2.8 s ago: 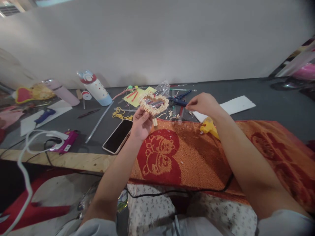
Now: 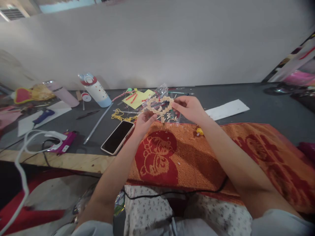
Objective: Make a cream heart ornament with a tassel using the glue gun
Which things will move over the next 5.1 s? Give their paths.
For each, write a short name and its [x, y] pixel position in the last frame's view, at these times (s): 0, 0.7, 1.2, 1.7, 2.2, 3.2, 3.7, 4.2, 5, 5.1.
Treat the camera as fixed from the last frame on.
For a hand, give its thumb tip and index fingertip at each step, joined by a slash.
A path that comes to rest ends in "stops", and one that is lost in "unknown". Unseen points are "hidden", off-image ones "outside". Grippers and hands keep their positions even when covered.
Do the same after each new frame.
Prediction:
cream heart ornament with tassel: [160, 106] [159, 107] [162, 108] [165, 113] [156, 106] [155, 105] [155, 105] [155, 105] [159, 107] [160, 109]
left hand: [157, 115]/[155, 114] [156, 112]/[155, 116] [157, 113]/[156, 117] [159, 116]/[159, 119] [152, 110]/[152, 114] [154, 113]/[152, 112] [155, 113]/[152, 113] [155, 113]/[151, 113] [159, 117]/[155, 114] [160, 119]/[155, 114]
right hand: [170, 105]/[172, 108] [168, 113]/[168, 111] [167, 114]/[168, 111] [170, 120]/[169, 115] [166, 112]/[168, 113] [166, 108]/[168, 106] [166, 109]/[168, 106] [166, 109]/[168, 106] [172, 104]/[170, 97] [173, 105]/[169, 99]

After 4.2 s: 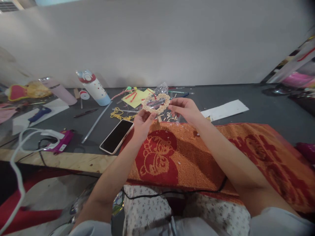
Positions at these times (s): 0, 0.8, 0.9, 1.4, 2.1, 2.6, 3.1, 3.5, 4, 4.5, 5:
cream heart ornament with tassel: [156, 104] [159, 106] [161, 108] [164, 111] [165, 109] [160, 106] [157, 104] stops
left hand: [155, 112]/[152, 112] [159, 116]/[155, 113] [161, 118]/[156, 113] [163, 120]/[159, 117] [161, 118]/[157, 115] [158, 114]/[154, 114] [156, 112]/[151, 112] [154, 111]/[151, 112] [153, 111]/[151, 110] [154, 112]/[153, 108] [155, 113]/[154, 109]
right hand: [167, 108]/[169, 105] [173, 104]/[171, 97] [174, 104]/[170, 98] [176, 106]/[171, 109] [182, 100]/[177, 105] [189, 94]/[187, 100] [182, 115]/[184, 117] [171, 121]/[169, 117] [159, 123]/[158, 116] [158, 120]/[159, 122] [158, 118]/[160, 121]

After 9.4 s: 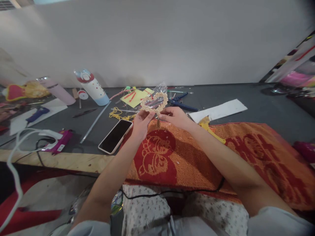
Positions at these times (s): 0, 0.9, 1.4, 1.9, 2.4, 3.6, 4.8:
yellow glue gun: [207, 126] [207, 126] [207, 126] [207, 126] [207, 126] [227, 121] [169, 129]
left hand: [155, 112]/[152, 110] [156, 113]/[153, 113] [156, 112]/[153, 113] [153, 110]/[151, 113] [153, 110]/[151, 112] [154, 109]/[152, 111] [147, 108]/[148, 112]
right hand: [157, 116]/[157, 116] [158, 118]/[159, 120] [158, 118]/[158, 119] [158, 119]/[156, 118] [168, 118]/[165, 114] [234, 116]/[225, 128] [173, 134]/[172, 128]

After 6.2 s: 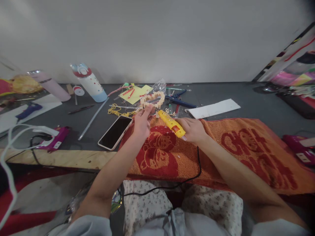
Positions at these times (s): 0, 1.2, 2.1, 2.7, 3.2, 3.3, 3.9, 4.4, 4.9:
yellow glue gun: [171, 123] [171, 124] [203, 112] [201, 118] stops
left hand: [152, 103]/[151, 108] [150, 104]/[150, 108] [150, 104]/[149, 108] [151, 104]/[150, 108] [151, 104]/[149, 109] [151, 104]/[149, 109] [156, 106]/[152, 109] stops
right hand: [172, 130]/[173, 123] [174, 131]/[172, 123] [200, 117]/[210, 114] [167, 122]/[167, 112] [156, 119]/[157, 113] [156, 119]/[157, 113] [156, 116]/[161, 114] [156, 116]/[162, 114] [158, 116]/[163, 112]

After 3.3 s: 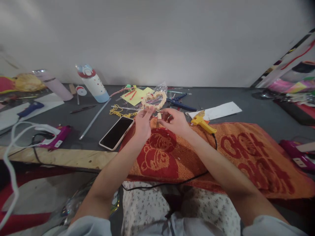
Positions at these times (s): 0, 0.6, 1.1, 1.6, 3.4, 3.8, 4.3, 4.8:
cream heart ornament with tassel: [154, 101] [158, 100] [160, 101] [160, 100] [161, 102] [161, 102] stops
yellow glue gun: [201, 121] [201, 121] [201, 121] [201, 121] [201, 121] [209, 117] [223, 107] [189, 117]
left hand: [154, 106]/[152, 110] [159, 108]/[155, 111] [161, 109]/[156, 111] [160, 108]/[156, 111] [162, 110]/[157, 111] [161, 109]/[156, 110] stops
right hand: [158, 121]/[159, 115] [159, 118]/[163, 116] [159, 118]/[164, 116] [160, 118]/[165, 114] [203, 128]/[209, 122] [206, 121]/[208, 125] [222, 112]/[213, 117] [187, 126]/[191, 134]

